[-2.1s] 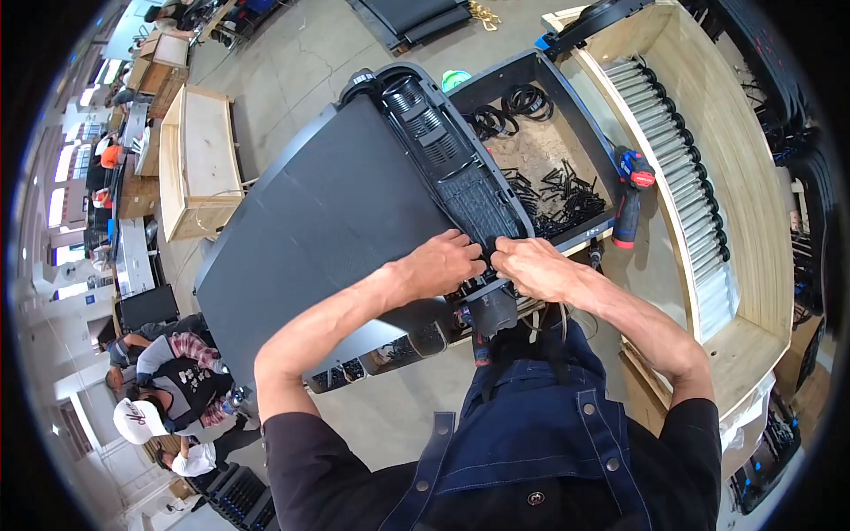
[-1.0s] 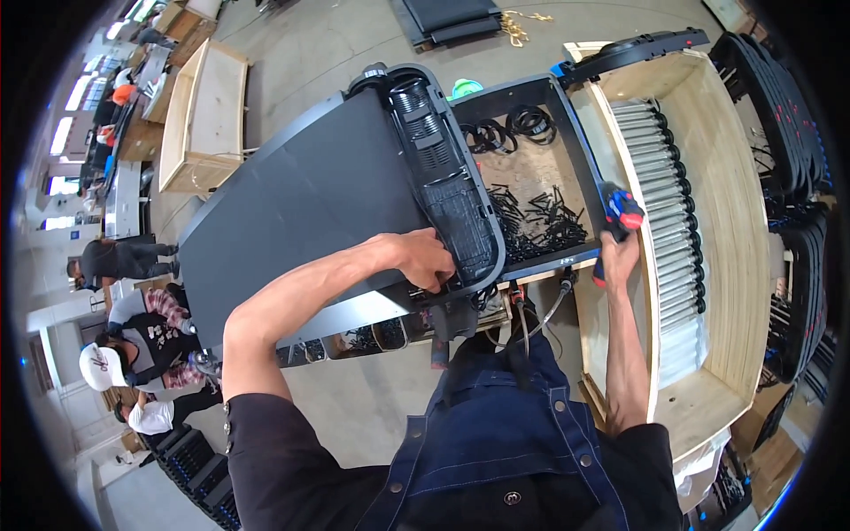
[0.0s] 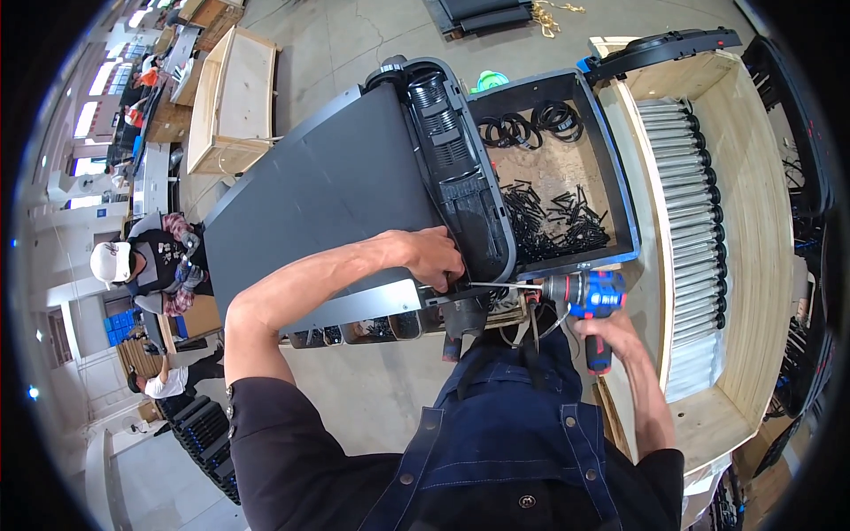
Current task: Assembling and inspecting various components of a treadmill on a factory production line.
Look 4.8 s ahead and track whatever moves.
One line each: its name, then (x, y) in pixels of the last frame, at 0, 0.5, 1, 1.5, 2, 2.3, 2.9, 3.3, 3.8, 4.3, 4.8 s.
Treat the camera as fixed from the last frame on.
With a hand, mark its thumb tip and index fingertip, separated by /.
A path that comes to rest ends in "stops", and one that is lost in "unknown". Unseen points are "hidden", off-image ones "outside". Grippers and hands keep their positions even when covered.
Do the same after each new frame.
black treadmill deck: (352, 206) (352, 206) (352, 206) (352, 206) (352, 206) (352, 206) (352, 206) (287, 259) (302, 246) (288, 249) (293, 240)
blue and red cordless drill with long bit: (591, 303) (590, 286) (587, 272) (613, 258) (634, 219) (635, 229) stops
left hand: (441, 294)/(443, 284) (439, 292)/(453, 274) (414, 235)/(413, 211) (359, 274)/(345, 259) (359, 274)/(344, 258) (371, 272)/(355, 261) (291, 318)/(282, 305) (283, 320)/(277, 311) (283, 310)/(276, 300) (289, 321)/(272, 301) (284, 324)/(276, 312)
right hand: (577, 327)/(580, 311) (580, 314)/(579, 297) (579, 303)/(574, 287) (602, 285)/(600, 257) (626, 250)/(648, 229) (522, 324)/(523, 308) (422, 310)/(424, 301) (409, 290)/(413, 283) (453, 295)/(454, 287) (409, 267)/(400, 267) (402, 273)/(393, 268)

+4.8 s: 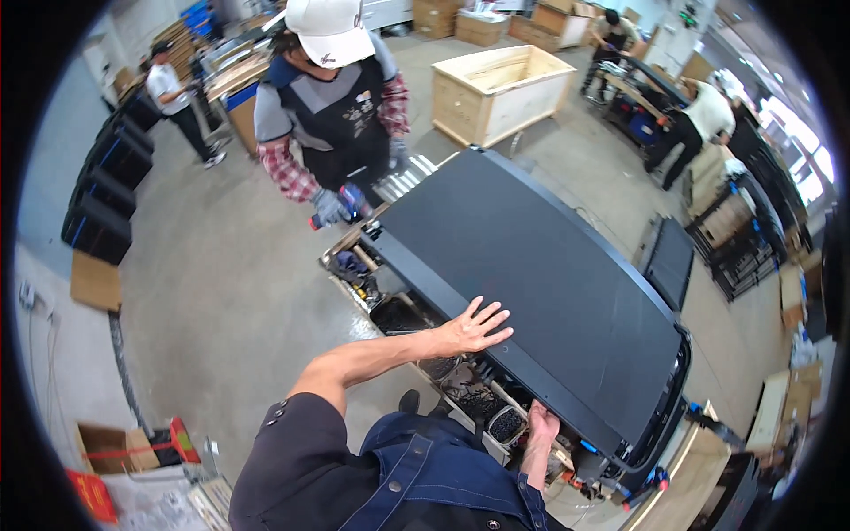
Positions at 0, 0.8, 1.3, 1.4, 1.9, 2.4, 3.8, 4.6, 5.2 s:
black treadmill deck: (538, 292) (611, 284) (555, 348) (554, 339) (559, 329) (556, 320) stops
blue and red cordless drill with short bit: (530, 462) (530, 462) (530, 462) (530, 462) (530, 462) (522, 453) (587, 468) (595, 467) (614, 487)
pair of small black strips: hidden hidden hidden hidden hidden (616, 385) (616, 385) (616, 385) (611, 420)
left hand: (481, 337)/(510, 331) (669, 167)/(650, 138) (612, 232)/(590, 230) (610, 231)/(589, 230) (541, 262)/(546, 244) (481, 337)/(488, 323) (549, 429)/(552, 433) (590, 412)/(582, 420) (614, 411)/(608, 404)
right hand: (559, 402)/(560, 394) (588, 355)/(589, 341) (557, 430)/(559, 416) (565, 429)/(566, 416) (558, 415)/(554, 413) (506, 465)/(529, 463) (573, 480)/(579, 465) (584, 475)/(592, 461) (603, 487)/(611, 476)

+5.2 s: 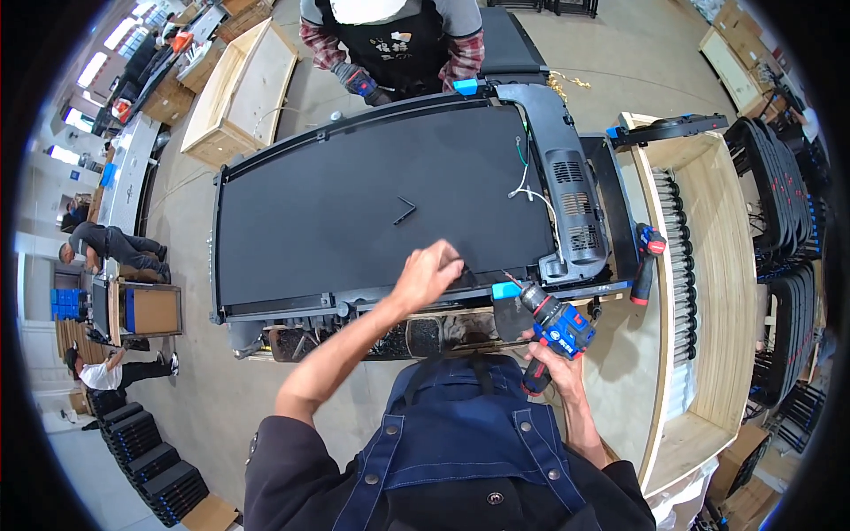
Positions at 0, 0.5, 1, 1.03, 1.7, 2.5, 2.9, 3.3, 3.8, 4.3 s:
blue and red cordless drill with short bit: (558, 329) (559, 325) (544, 287) (544, 287) (529, 284) (534, 301) (520, 376) (493, 374) (522, 343) (530, 349)
left hand: (459, 263)/(450, 259) (469, 275)/(464, 273) (477, 269)/(474, 262) (477, 269)/(474, 262) (481, 268)/(477, 267) (440, 347)/(439, 338) (432, 344)/(434, 341) (426, 342)/(421, 339) (434, 333)/(442, 329) (446, 327)/(455, 328)
right hand: (532, 345)/(537, 323) (537, 345)/(542, 318) (545, 314)/(551, 297) (545, 312)/(551, 296) (534, 303)/(539, 283) (534, 319)/(527, 292) (508, 391)/(513, 367) (494, 389)/(489, 356) (508, 373)/(507, 348) (510, 377)/(511, 348)

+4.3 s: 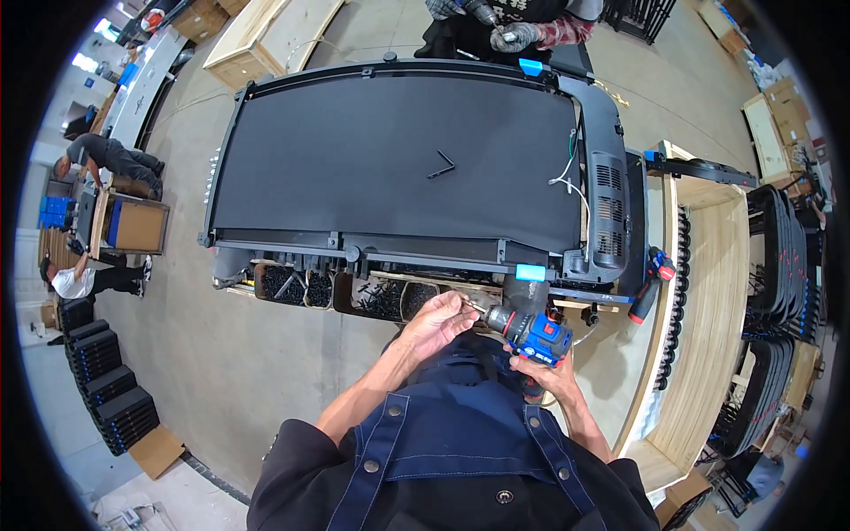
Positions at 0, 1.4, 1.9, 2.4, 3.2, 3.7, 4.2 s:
blue and red cordless drill with short bit: (537, 337) (552, 281) (527, 265) (532, 307) (471, 324) stops
left hand: (457, 296)/(465, 299) (517, 284)/(508, 283) (569, 259)/(557, 252) (430, 260)/(420, 241) (339, 317)/(343, 308) (385, 348)/(392, 359) (357, 275)/(350, 247)
right hand: (513, 362)/(518, 333) (566, 299)/(556, 270) (572, 300)/(572, 283) (549, 325)/(533, 290) (465, 299)/(453, 297) (451, 293)/(426, 280) (445, 252)/(431, 252)

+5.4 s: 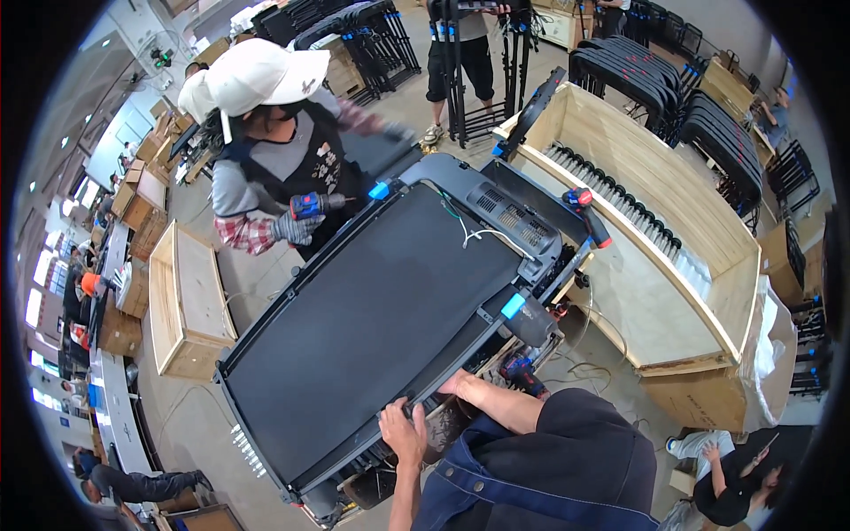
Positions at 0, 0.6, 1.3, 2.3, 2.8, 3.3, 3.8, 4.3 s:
black treadmill deck: (392, 319) (388, 329) (387, 329) (385, 332) (383, 333) (380, 331) (369, 330) (372, 326)

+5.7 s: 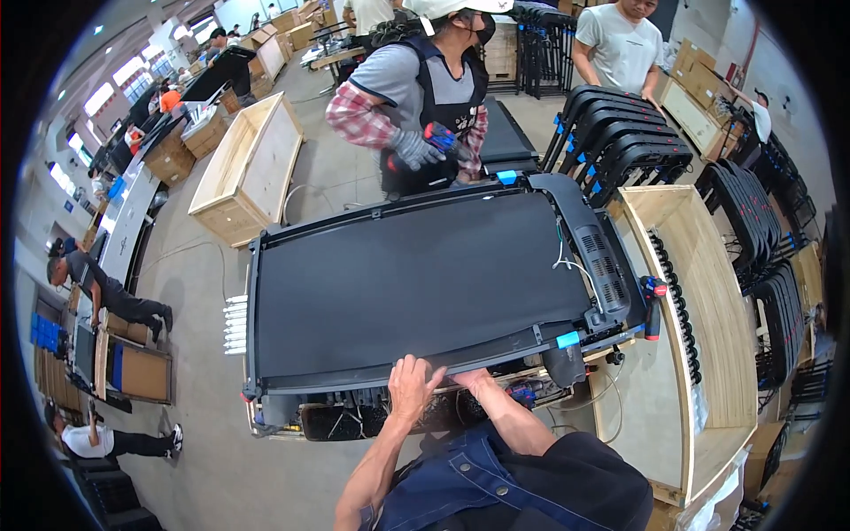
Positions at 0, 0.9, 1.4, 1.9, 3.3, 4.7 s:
black treadmill deck: (418, 285) (275, 403) (208, 521) (130, 461) (129, 375) (128, 370)
left hand: (442, 370)/(426, 370) (253, 526)/(227, 509) outside (130, 496)/(145, 500) (150, 409)/(152, 411) (190, 433)/(197, 437)
right hand: (465, 333)/(449, 330) (482, 265)/(473, 276) (289, 473)/(283, 473) (169, 458)/(169, 459) (123, 320)/(122, 329) (201, 467)/(209, 469)

